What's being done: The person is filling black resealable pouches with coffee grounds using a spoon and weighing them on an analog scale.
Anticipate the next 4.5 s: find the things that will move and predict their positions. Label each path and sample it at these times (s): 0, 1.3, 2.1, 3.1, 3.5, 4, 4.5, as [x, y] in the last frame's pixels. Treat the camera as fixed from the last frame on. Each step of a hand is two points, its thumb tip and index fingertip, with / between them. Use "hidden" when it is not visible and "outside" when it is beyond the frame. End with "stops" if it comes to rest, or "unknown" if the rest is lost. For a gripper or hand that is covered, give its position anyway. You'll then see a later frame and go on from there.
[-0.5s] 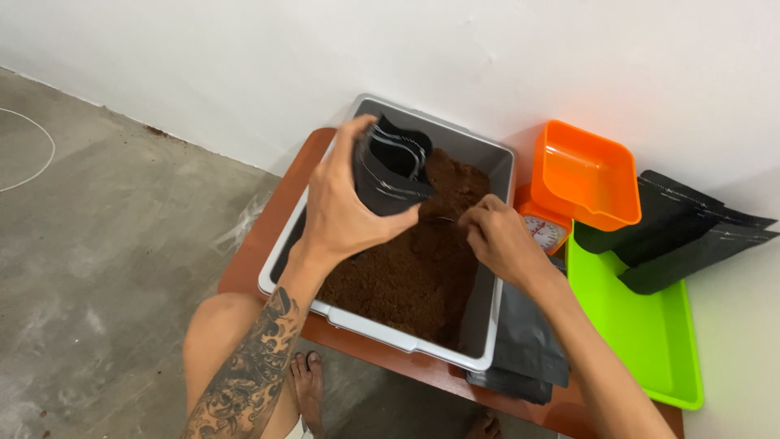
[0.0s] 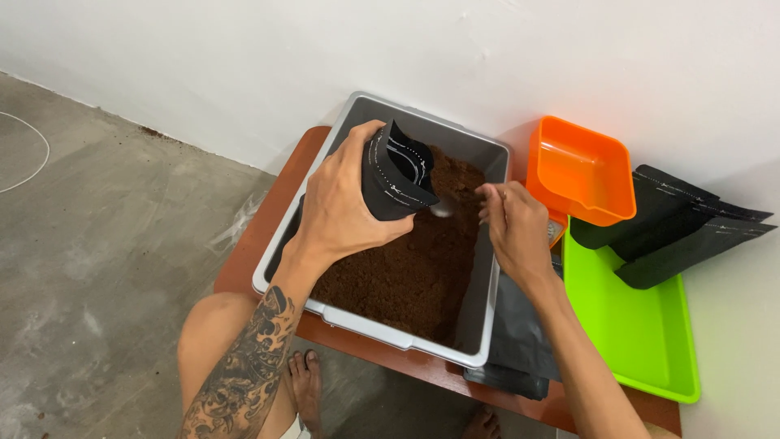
black resealable pouch: [392, 178] [416, 199] [394, 183] [408, 196] [400, 190] stops
metal spoon: [466, 207] [472, 202] [439, 204] [450, 201] [558, 187] [450, 231] [552, 192]
left hand: [413, 211]/[383, 129] [420, 244]/[413, 149] [403, 221]/[388, 130] [412, 238]/[405, 141] [408, 228]/[395, 134] stops
right hand: [488, 190]/[480, 195] [515, 201]/[490, 204] [445, 190]/[431, 203] [464, 202]/[444, 196] [635, 172]/[594, 180] [468, 206]/[458, 223] [612, 171]/[579, 184]

